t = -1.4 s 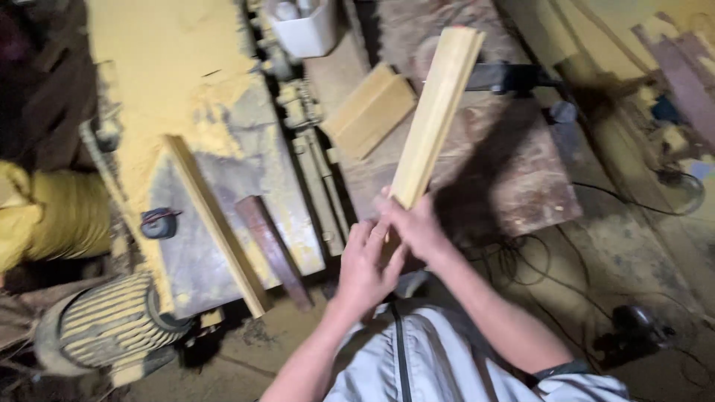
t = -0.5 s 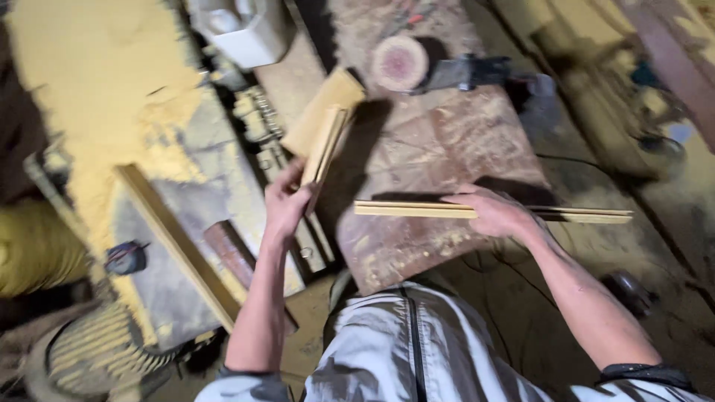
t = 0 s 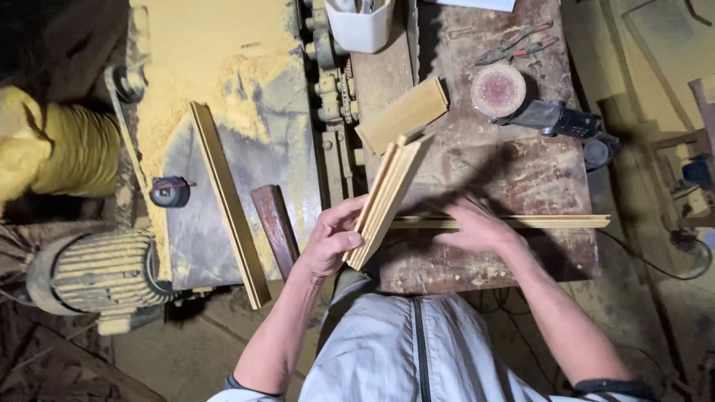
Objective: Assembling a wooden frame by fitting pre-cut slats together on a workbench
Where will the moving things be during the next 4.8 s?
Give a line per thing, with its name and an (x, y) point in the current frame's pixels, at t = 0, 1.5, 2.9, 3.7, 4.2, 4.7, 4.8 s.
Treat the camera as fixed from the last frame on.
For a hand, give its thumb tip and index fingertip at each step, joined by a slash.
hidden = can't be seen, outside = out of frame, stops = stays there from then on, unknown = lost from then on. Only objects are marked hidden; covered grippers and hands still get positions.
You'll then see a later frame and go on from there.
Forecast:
long grooved pale wooden slat: (492, 222) (477, 224) (466, 224) (472, 225) (466, 225) (507, 226) (511, 225)
short pale wooden slat: (385, 201) (707, 230) (645, 220) (625, 223) (600, 217) (572, 215) (574, 216)
left hand: (360, 245)/(371, 200) (429, 233)/(435, 215) (428, 236)/(431, 218) (442, 237)/(443, 212) (537, 237)/(545, 211) (589, 241)/(592, 211) (593, 234)/(591, 216)
right hand: (436, 245)/(434, 218) (650, 226)/outside (591, 227)/(642, 211) (599, 236)/(616, 215) (574, 232)/(589, 223) (547, 217)/(570, 214) (543, 218)/(570, 215)

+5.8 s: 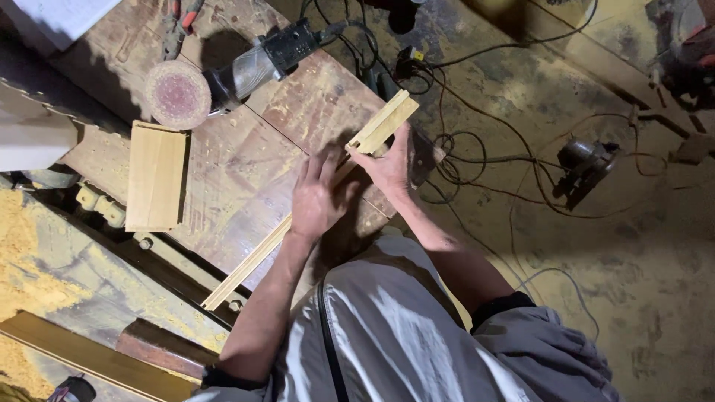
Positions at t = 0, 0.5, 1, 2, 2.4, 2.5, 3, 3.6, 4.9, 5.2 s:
long grooved pale wooden slat: (293, 218) (290, 221) (292, 220) (312, 197) (323, 191) (323, 191) (256, 248) (265, 254) (275, 234) (275, 235)
short pale wooden slat: (382, 125) (386, 127) (384, 130) (415, 105) (413, 103) (410, 106) (383, 128) stops
short pale wooden slat: (155, 178) (155, 178) (155, 178) (155, 178) (155, 178) (150, 167) (221, 317) (166, 374) (173, 339) (166, 334)
left hand: (353, 182)/(341, 153) (340, 190)/(333, 162) (340, 192)/(334, 162) (302, 214)/(286, 197) (191, 211)/(133, 198) (196, 200)/(127, 177) (200, 336)/(244, 297) (198, 355)/(190, 347) (198, 327)/(185, 320) (193, 328)/(190, 320)
right hand: (352, 152)/(387, 119) (348, 153)/(380, 123) (352, 156)/(384, 128) (363, 150)/(382, 120) (358, 143)/(391, 115) (360, 149)/(393, 113) (259, 285)/(237, 218) (232, 325)/(215, 295) (226, 298)/(213, 293) (223, 297)/(223, 289)

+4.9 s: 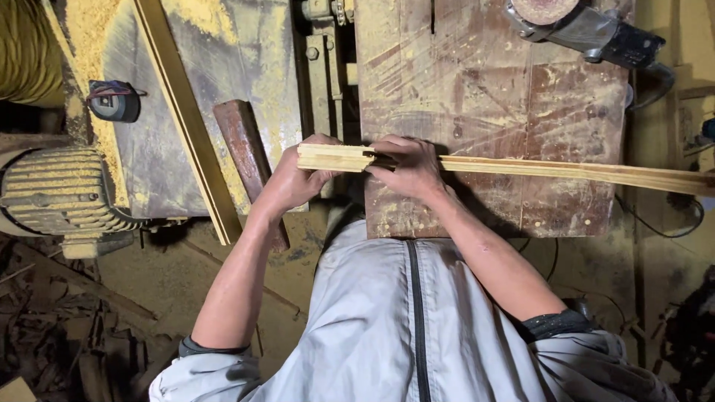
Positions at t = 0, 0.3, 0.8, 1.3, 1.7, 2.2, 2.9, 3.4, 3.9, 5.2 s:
long grooved pale wooden slat: (480, 164) (479, 165) (480, 164) (479, 164) (480, 165) (476, 164) (481, 168) (479, 168) (486, 172) (506, 183)
short pale wooden slat: (335, 157) (338, 148) (332, 156) (335, 154) (335, 162) (348, 146) (342, 150) (318, 144) (351, 148) hidden
long grooved pale wooden slat: (184, 112) (184, 112) (184, 112) (184, 112) (184, 112) (184, 112) (184, 112) (184, 112) (184, 112) (279, 131)
dark reddish wooden mallet block: (249, 168) (249, 168) (249, 168) (249, 168) (249, 168) (249, 168) (235, 158) (339, 159) (234, 158) (259, 193)
left hand: (344, 168)/(341, 151) (343, 164)/(346, 156) (339, 165)/(338, 150) (342, 166)/(339, 154) (338, 169)/(339, 155) (341, 166)/(339, 153) (260, 195)/(202, 150) (315, 231)/(310, 168) (260, 177)/(215, 143) (174, 191)/(153, 160)
right hand: (368, 167)/(368, 153) (367, 164)/(377, 158) (362, 163)/(371, 153) (366, 165)/(373, 153) (368, 171)/(365, 153) (369, 166)/(359, 153) (350, 168)/(354, 160) (360, 164)/(378, 169) (338, 165)/(366, 169) (279, 171)/(297, 84)

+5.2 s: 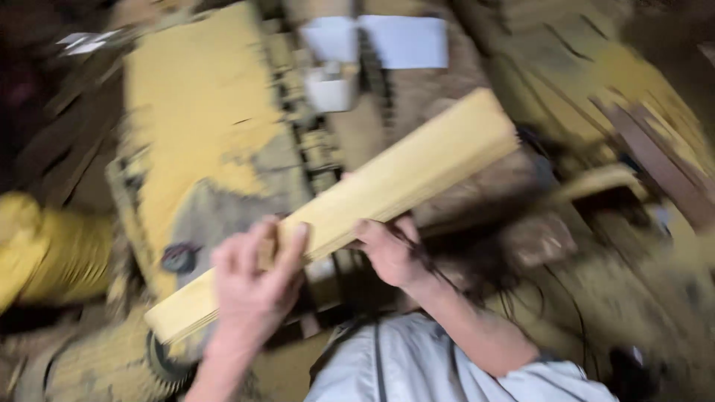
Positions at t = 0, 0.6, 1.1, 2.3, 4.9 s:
long grooved pale wooden slat: (486, 220) (486, 220) (486, 220) (486, 220) (475, 229)
short pale wooden slat: (592, 184) (592, 184) (571, 185) (581, 189) (593, 192)
short pale wooden slat: hidden hidden (441, 228) hidden (374, 250)
long grooved pale wooden slat: (341, 214) (456, 189) (461, 176) (497, 180) (511, 201)
dark reddish wooden mallet block: (299, 301) (299, 301) (299, 301) (299, 301) (299, 264)
left hand: (294, 258)/(297, 229) (439, 221)/(462, 167) (448, 195)/(479, 154) (459, 191)/(506, 180) (302, 242)/(273, 237)
right hand: (357, 223)/(352, 182) (651, 189)/(669, 172) (595, 175)/(594, 176) (617, 156)/(597, 159) (658, 181)/(642, 191)

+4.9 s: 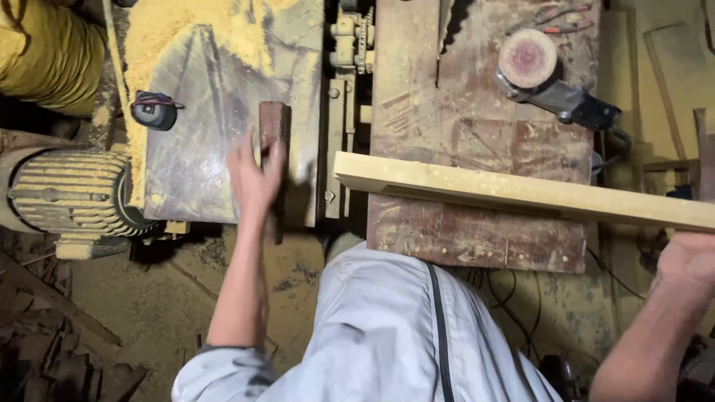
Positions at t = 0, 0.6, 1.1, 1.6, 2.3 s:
long grooved pale wooden slat: (480, 205) (482, 204) (484, 202) (499, 216) (507, 220)
short pale wooden slat: (631, 221) (629, 217) (627, 213) (642, 224) (646, 225)
short pale wooden slat: (363, 184) (363, 183) (364, 182) (400, 191) (407, 202)
long grooved pale wooden slat: (536, 193) (535, 187) (534, 182) (508, 187) (545, 187)
dark reddish wooden mallet block: (274, 168) (324, 194) (296, 191) (313, 166) (560, 172)
left hand: (279, 145)/(251, 127) (331, 227)/(330, 219) (307, 205)/(307, 202) (304, 209)/(298, 191) (384, 233)/(406, 152)

